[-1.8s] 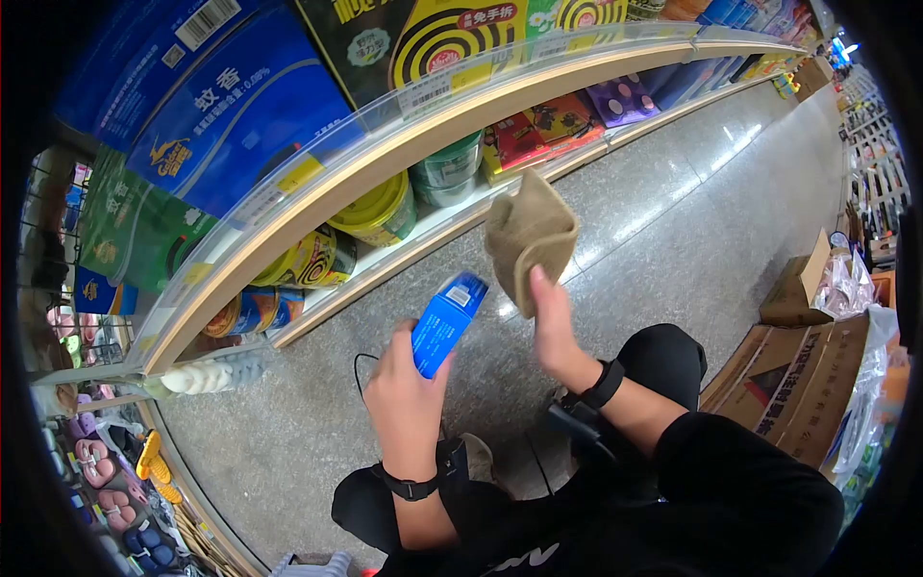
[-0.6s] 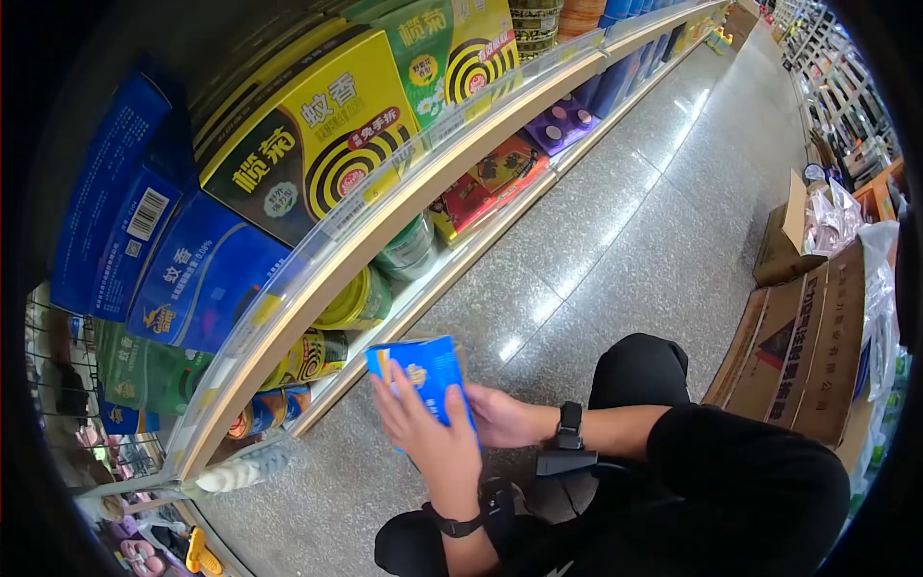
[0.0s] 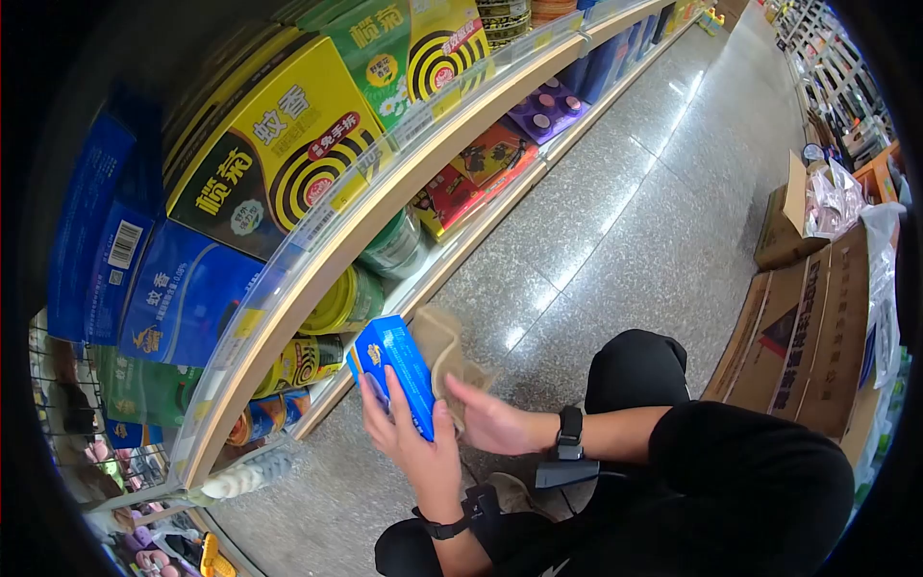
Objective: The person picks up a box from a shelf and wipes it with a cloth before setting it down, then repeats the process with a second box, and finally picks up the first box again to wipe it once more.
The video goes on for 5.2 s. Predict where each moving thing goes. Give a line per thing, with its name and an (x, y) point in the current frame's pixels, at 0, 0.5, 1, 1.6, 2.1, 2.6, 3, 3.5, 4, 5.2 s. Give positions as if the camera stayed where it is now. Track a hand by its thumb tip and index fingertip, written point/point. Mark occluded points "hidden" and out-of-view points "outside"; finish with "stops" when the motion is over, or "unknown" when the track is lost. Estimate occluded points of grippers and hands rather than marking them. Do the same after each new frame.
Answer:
tan cleaning cloth: (444, 355) (465, 357) (435, 328) (370, 379) (395, 382) (402, 383) (404, 384) (403, 385) (406, 387) (409, 401)
blue mosquito-repellent heater box: (395, 374) (432, 373) (403, 376) (492, 223) (237, 45) (233, 60) stops
blue mosquito-repellent box: (87, 219) (87, 219) (87, 219) (87, 219) (87, 219) (87, 219) (105, 171) (94, 197) (69, 233) (85, 200)
left hand: (442, 405)/(387, 371) (481, 421)/(432, 373) (442, 429)/(412, 382) (629, 399)/(670, 336) (282, 73)/outside unknown
right hand: (449, 373)/(411, 382) (460, 340)/(413, 366) (439, 342)/(400, 367) (415, 382)/(389, 383) (396, 385)/(385, 384) (407, 385)/(394, 385) (406, 388)/(395, 385) (408, 391)/(396, 388) (409, 391)/(398, 388) (415, 398)/(406, 393)

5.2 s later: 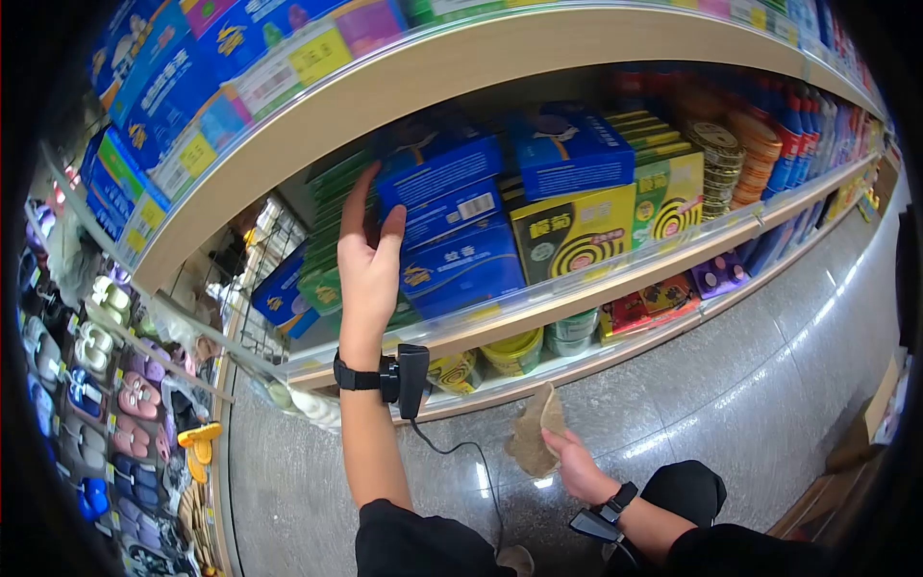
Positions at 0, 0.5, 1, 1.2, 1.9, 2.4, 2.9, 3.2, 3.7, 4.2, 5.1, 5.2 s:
tan cleaning cloth: (537, 431) (536, 430) (545, 436) (551, 450) (565, 445) (605, 413) (603, 398) (577, 408) (585, 411) (592, 412) (560, 440) (550, 447)
blue mosquito-repellent heater box: (283, 293) (290, 284) (297, 395) (461, 429) (537, 409) (551, 446) (534, 415) (527, 413) (547, 418) (542, 433) (523, 419) (523, 420)
left hand: (403, 214)/(373, 172) (288, 296)/(261, 286) (298, 435)/(268, 423) (457, 471)/(422, 446) (525, 397)/(528, 393) (551, 430)/(549, 421) (524, 400)/(524, 396) (516, 396)/(520, 391) (551, 407)/(534, 376) (553, 425)/(537, 384) (540, 421)/(524, 376) (531, 419)/(522, 378)
right hand: (545, 430)/(536, 426) (554, 421)/(536, 418) (575, 420)/(547, 403) (544, 469)/(536, 432) (565, 409)/(548, 409) (617, 381)/(594, 391) (630, 383)/(599, 383) (573, 411)/(552, 412) (581, 407)/(546, 407) (602, 396)/(565, 394) (559, 421)/(525, 423) (555, 424)/(528, 424)

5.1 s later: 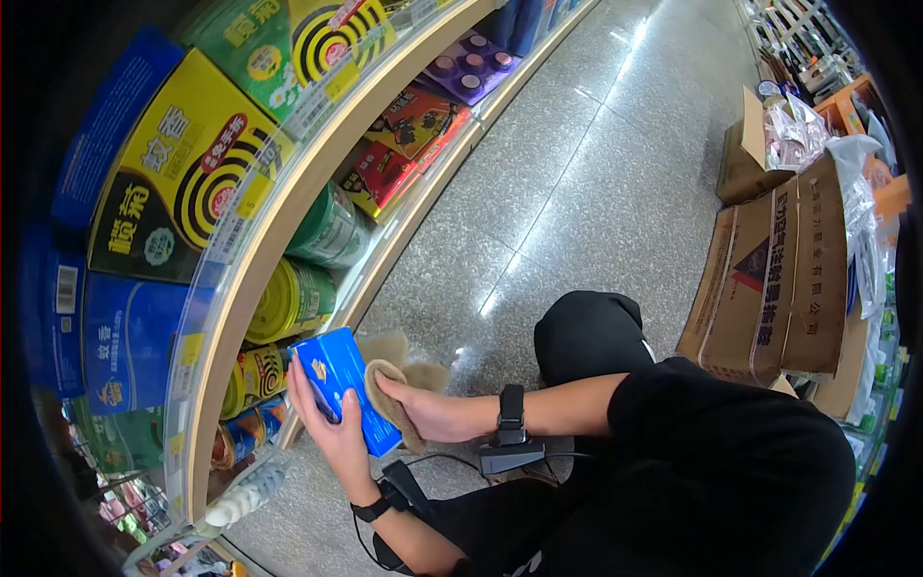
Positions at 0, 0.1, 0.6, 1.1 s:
tan cleaning cloth: (397, 387) (394, 400) (391, 347) (397, 352)
blue mosquito-repellent heater box: (346, 389) (349, 386) (344, 387) (358, 366)
left hand: (353, 392)/(299, 358) (348, 391)/(300, 359) (302, 401)/(315, 383) (318, 381)/(321, 361)
right hand: (375, 372)/(349, 396) (374, 377)/(354, 391) (372, 358)/(359, 355) (378, 366)/(377, 339)

